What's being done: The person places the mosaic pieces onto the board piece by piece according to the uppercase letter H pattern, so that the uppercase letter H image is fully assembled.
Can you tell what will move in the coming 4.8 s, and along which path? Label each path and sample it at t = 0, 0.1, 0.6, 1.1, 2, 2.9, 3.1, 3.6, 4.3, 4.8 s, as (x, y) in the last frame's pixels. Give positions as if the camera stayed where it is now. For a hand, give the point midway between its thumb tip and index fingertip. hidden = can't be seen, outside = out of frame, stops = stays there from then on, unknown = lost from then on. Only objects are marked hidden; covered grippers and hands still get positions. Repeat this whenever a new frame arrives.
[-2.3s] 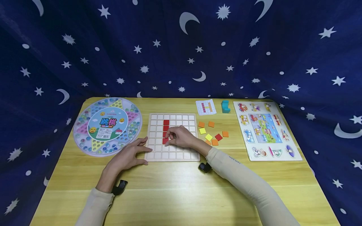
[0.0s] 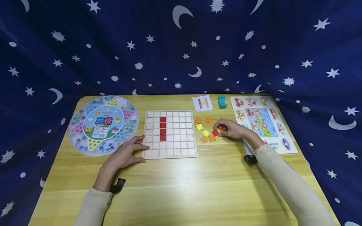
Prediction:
red square tile: (215, 133) (215, 133) (215, 132) (214, 131) (192, 129) (166, 144) (164, 145) stops
right hand: (221, 133) (221, 133) (221, 133) (220, 132) (197, 131) (170, 146) (169, 147) stops

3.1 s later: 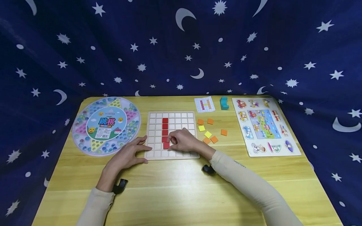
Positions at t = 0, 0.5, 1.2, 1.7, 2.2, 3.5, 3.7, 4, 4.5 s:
right hand: (171, 148) (170, 149) (169, 149) (170, 149) (170, 149) (211, 127) (208, 128) stops

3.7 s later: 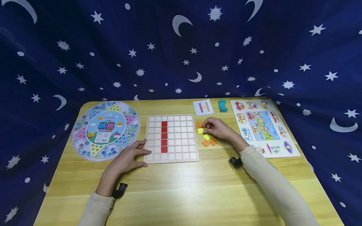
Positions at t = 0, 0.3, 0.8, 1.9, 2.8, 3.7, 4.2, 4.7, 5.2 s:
yellow square tile: (200, 131) (201, 131) (201, 131) (183, 131) (173, 136) stops
right hand: (207, 130) (206, 132) (206, 133) (188, 133) (177, 138) (176, 138) (176, 138) (176, 137) (191, 133)

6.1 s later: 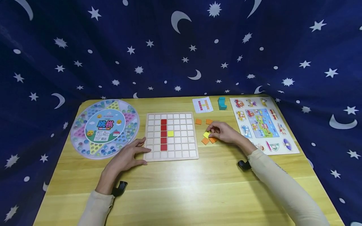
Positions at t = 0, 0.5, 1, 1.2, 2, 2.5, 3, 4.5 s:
yellow square tile: (206, 135) (206, 134) (206, 134) (206, 134) (206, 133) (205, 133) (201, 131) (180, 129)
right hand: (212, 135) (211, 135) (211, 135) (210, 135) (210, 135) (210, 134) (206, 133) (185, 131)

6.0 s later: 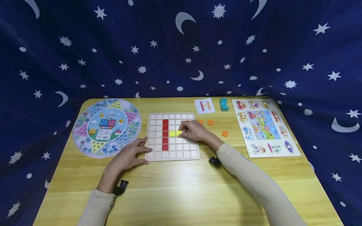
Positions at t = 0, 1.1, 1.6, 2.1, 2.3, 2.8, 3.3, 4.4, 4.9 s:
right hand: (183, 135) (180, 135) (181, 135) (182, 135) (184, 133) (196, 127) (205, 123) stops

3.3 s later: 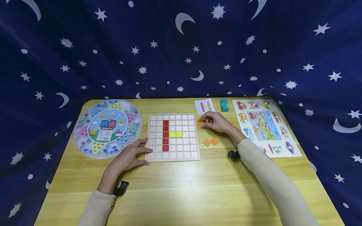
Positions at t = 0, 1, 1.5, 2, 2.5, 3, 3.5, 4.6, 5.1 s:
orange square tile: (200, 123) (200, 123) (200, 123) (201, 122) (201, 122) (201, 122) (199, 122) (187, 123) (186, 122)
right hand: (205, 123) (205, 123) (205, 123) (205, 124) (206, 124) (206, 124) (204, 124) (192, 124) (191, 124)

